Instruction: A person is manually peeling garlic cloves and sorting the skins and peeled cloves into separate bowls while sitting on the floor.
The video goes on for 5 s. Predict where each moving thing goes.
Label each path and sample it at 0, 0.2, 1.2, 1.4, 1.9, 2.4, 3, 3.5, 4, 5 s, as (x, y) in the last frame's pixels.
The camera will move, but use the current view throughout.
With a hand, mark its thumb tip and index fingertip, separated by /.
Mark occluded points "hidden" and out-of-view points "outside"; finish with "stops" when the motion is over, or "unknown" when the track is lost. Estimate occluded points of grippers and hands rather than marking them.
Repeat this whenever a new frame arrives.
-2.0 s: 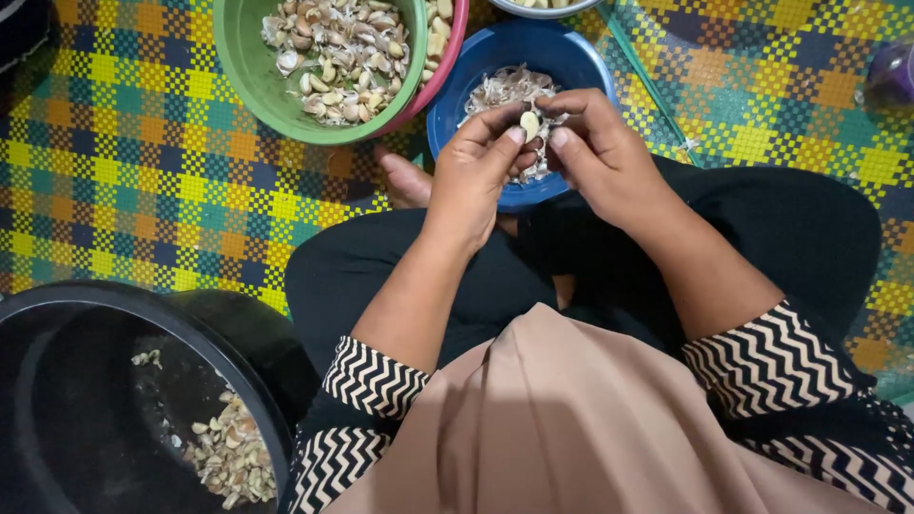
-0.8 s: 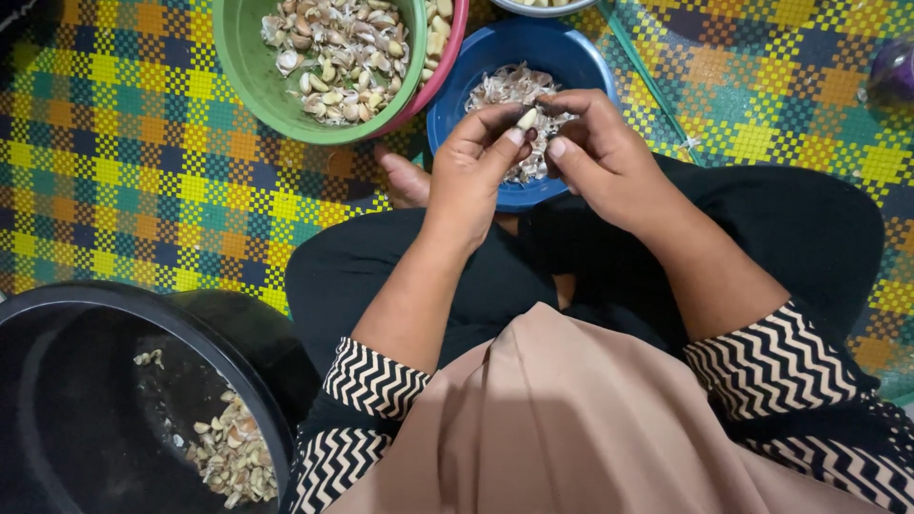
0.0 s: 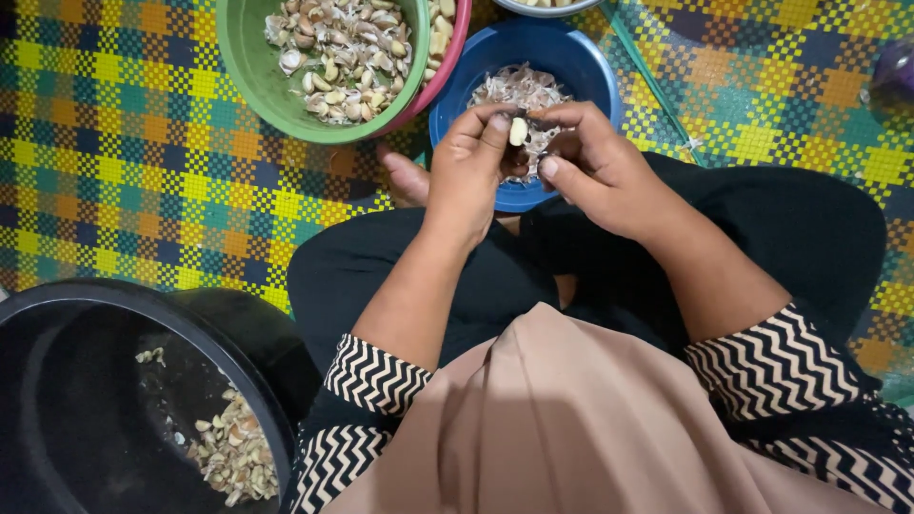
pale garlic clove: (517, 131) (519, 133) (524, 131) (525, 131) (524, 131) (522, 128) (523, 128) (519, 118) (524, 111) (518, 107)
small paring knife: (544, 126) (545, 128) (560, 116) (559, 113) (564, 114) (545, 129) (559, 121) hidden hidden hidden
left hand: (501, 117)/(514, 106) (505, 118)/(518, 109) (506, 121)/(515, 112) (507, 124)/(514, 110) (507, 125)/(516, 110) (505, 125)/(512, 103) (507, 125)/(514, 103) (504, 124)/(504, 101) (512, 114)/(513, 86) (514, 121)/(507, 84)
right hand: (548, 164)/(535, 121) (548, 163)/(535, 125) (563, 133)/(551, 104) (565, 139)/(549, 103) (571, 130)/(557, 101) (549, 158)/(539, 121) (562, 130)/(552, 106) (545, 154)/(539, 124) (563, 131)/(548, 92) (554, 145)/(548, 120)

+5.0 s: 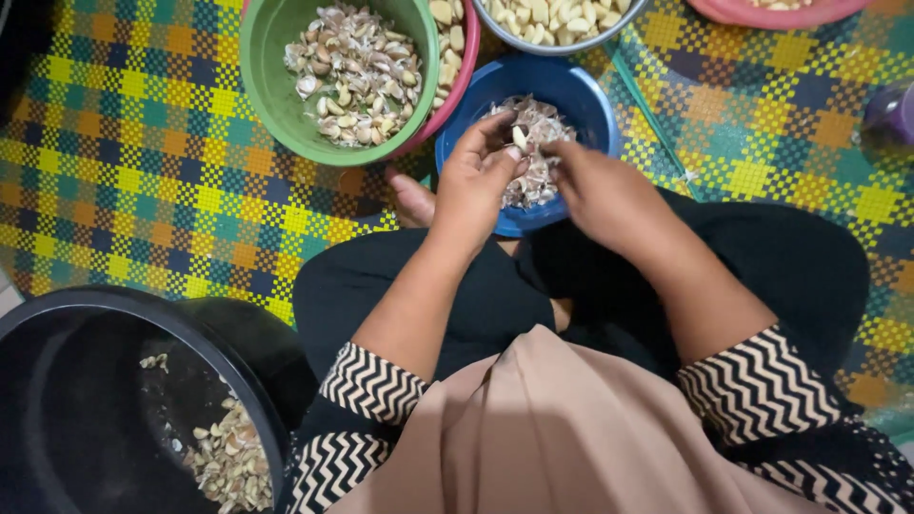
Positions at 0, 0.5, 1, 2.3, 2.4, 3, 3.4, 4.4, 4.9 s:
left hand: (516, 151)/(510, 116) outside (359, 94)/(358, 98) (352, 70)/(343, 36) (338, 71)/(329, 43) (363, 109)/(367, 88) (340, 102)/(344, 56) (511, 165)/(514, 150) (510, 170)/(515, 154)
right hand: (552, 175)/(548, 151) (553, 188)/(544, 157) (538, 199)/(534, 170) (533, 204)/(528, 173) (534, 203)/(527, 172) (537, 204)/(530, 171) (541, 177)/(541, 144) (559, 184)/(541, 147) (555, 182)/(535, 160)

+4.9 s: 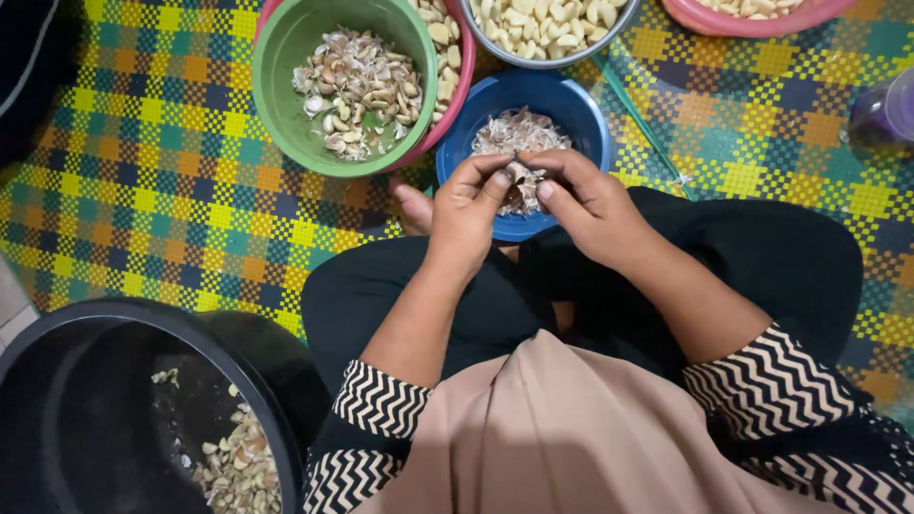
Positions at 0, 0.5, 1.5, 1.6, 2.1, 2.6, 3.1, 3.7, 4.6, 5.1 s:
small paring knife: hidden hidden hidden hidden (544, 170) (523, 164) (523, 167) (551, 150) (526, 174) (527, 172)
left hand: (503, 171)/(508, 155) (496, 165)/(508, 160) (512, 177)/(515, 160) (522, 189)/(520, 164) (500, 173)/(499, 145) (503, 174)/(502, 144) (500, 171)/(504, 147) (508, 183)/(511, 156) stops
right hand: (545, 177)/(525, 157) (533, 198)/(519, 179) (534, 192)/(519, 169) (538, 191)/(523, 165) (543, 183)/(539, 150) (529, 189)/(523, 154) (530, 188)/(520, 157) (554, 160)/(538, 134) (535, 186)/(519, 158) (531, 183)/(519, 157)

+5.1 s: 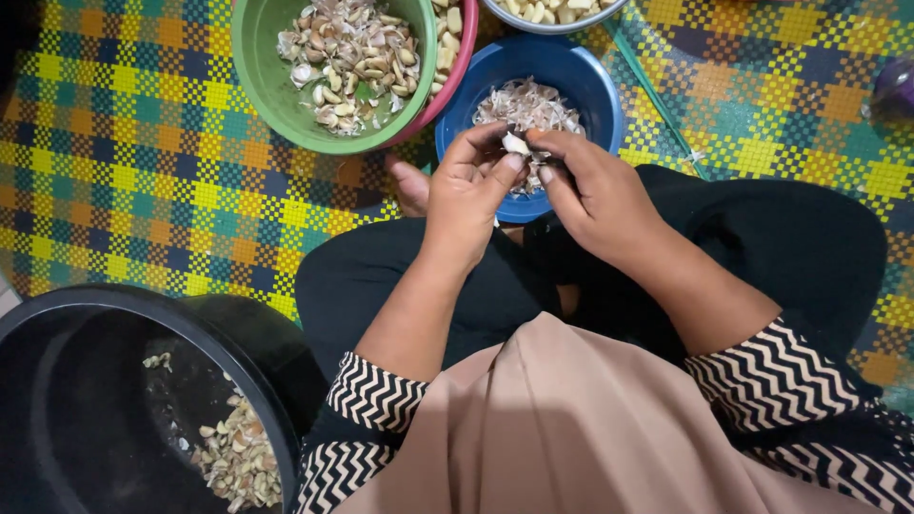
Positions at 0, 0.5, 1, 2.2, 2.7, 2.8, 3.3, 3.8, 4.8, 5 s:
small paring knife: (540, 153) (538, 154) (568, 130) (542, 150) (553, 139) (557, 134) (549, 148) (542, 148) (567, 123) (561, 140)
right hand: (544, 165)/(531, 136) (548, 163)/(529, 140) (579, 137)/(555, 114) (547, 166)/(532, 130) (557, 149)/(540, 127) (567, 144)/(546, 124) (551, 153)/(535, 131) (551, 172)/(534, 138) (571, 129)/(556, 101) (561, 155)/(553, 128)

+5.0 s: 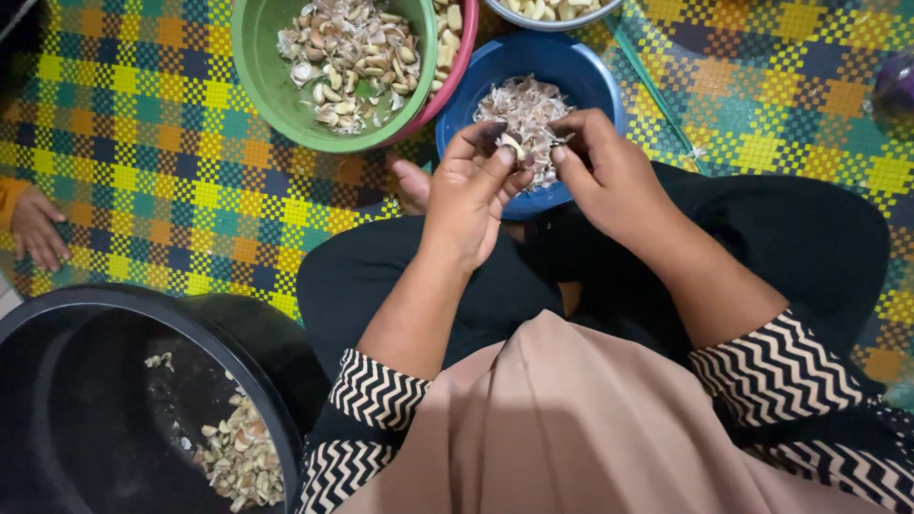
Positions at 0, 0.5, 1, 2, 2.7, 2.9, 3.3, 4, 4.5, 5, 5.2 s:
garlic clove with papery skin: (511, 146) (514, 144) (515, 146) (534, 159) (529, 142) stops
small paring knife: (561, 137) (537, 151) (560, 132) (564, 121) (548, 134) (552, 137) stops
left hand: (509, 153)/(501, 124) (506, 149)/(503, 126) (507, 151)/(504, 130) (522, 164)/(516, 137) stops
right hand: (562, 152)/(553, 126) (540, 172)/(529, 138) (568, 147)/(553, 120) (568, 134)/(553, 103) (555, 161)/(547, 120) (559, 154)/(546, 123) (558, 159)/(548, 126) (559, 159)/(546, 127) (562, 165)/(545, 132) (563, 151)/(540, 129) (559, 150)/(538, 126)

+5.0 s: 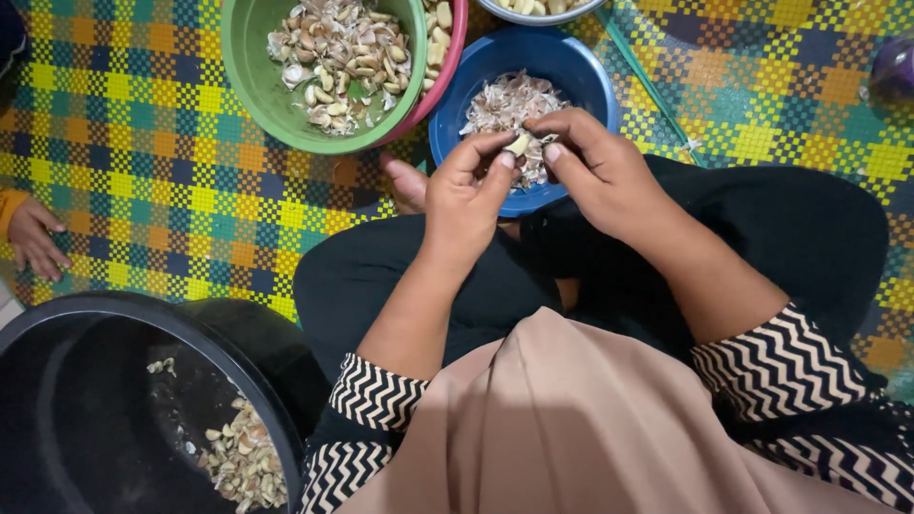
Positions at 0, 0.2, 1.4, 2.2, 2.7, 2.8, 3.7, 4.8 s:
left hand: (505, 156)/(511, 132) (500, 155)/(506, 132) (508, 157)/(493, 125) (507, 157)/(490, 121) (507, 156)/(489, 118) (506, 155)/(489, 120) (496, 148)/(484, 118) (511, 153)/(507, 132)
right hand: (552, 146)/(528, 124) (548, 145)/(527, 121) (543, 166)/(529, 137) (547, 160)/(529, 139) (540, 166)/(525, 136) (540, 159)/(525, 133) (546, 162)/(527, 134) (542, 150)/(522, 127)

